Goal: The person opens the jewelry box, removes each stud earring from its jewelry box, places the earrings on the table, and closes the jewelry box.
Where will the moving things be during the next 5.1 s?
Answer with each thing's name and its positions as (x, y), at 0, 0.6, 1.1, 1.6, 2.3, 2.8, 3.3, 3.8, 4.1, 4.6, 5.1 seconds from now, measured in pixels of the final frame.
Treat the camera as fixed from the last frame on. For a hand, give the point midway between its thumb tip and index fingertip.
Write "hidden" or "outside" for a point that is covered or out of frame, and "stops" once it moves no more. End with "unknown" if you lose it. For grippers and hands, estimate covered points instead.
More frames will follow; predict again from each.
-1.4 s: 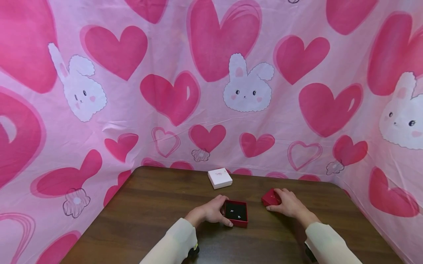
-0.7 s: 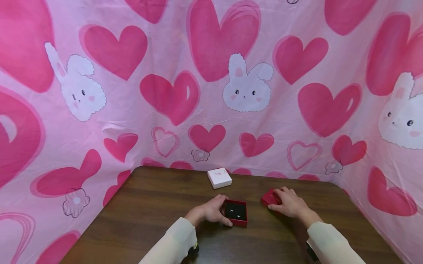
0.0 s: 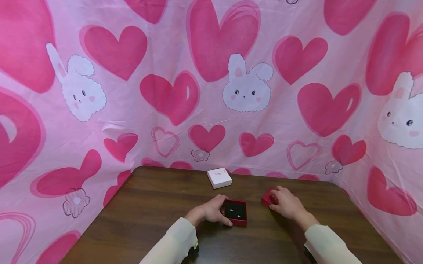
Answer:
right hand: (270, 205) (264, 204) (256, 204) (249, 207) (244, 210) (241, 213) (239, 215) (237, 217) stops

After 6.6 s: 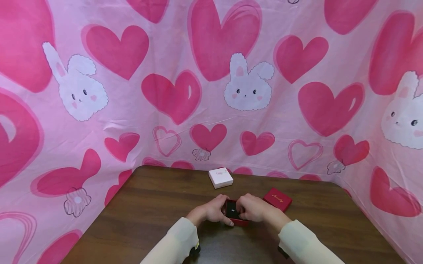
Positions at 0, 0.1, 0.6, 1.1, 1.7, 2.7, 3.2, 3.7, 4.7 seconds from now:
right hand: (239, 219) (239, 219) (240, 219) (240, 219) (240, 218) (242, 215) (242, 215) (242, 215) (249, 211)

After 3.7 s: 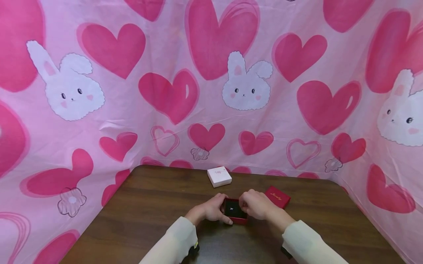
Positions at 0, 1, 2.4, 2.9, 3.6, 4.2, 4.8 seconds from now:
small silver stud earring: (242, 208) (248, 207) (261, 214) (263, 215) (263, 215) (263, 215) hidden
right hand: (241, 213) (248, 210) (261, 217) (262, 216) (262, 213) (255, 211) (249, 211)

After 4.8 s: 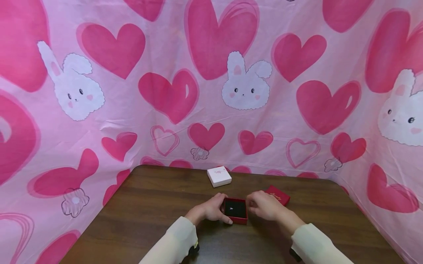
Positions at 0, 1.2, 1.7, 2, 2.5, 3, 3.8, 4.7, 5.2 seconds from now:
right hand: (248, 212) (240, 212) (236, 211) (233, 212) stops

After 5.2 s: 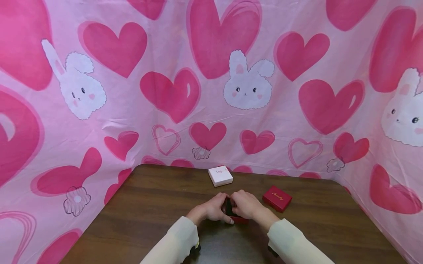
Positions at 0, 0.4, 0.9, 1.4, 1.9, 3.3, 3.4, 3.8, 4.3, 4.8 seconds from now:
small silver stud earring: hidden hidden hidden (236, 208) (237, 208) (239, 208) (239, 208) (240, 208) (241, 208) (244, 207)
right hand: (232, 212) (232, 212) (233, 211) (234, 211) (235, 212) (239, 213) (239, 213) (241, 212) stops

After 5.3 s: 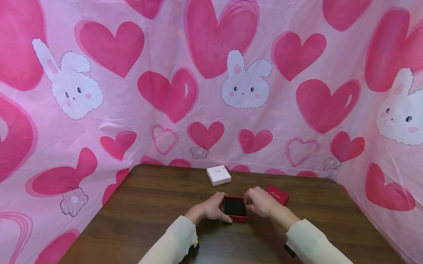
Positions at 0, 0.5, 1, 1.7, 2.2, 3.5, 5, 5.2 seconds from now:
small silver stud earring: (247, 205) (248, 205) (251, 206) (255, 209) (257, 211) stops
right hand: (245, 210) (246, 209) (247, 210) (255, 211) (258, 212) (259, 212) (270, 204) (272, 203)

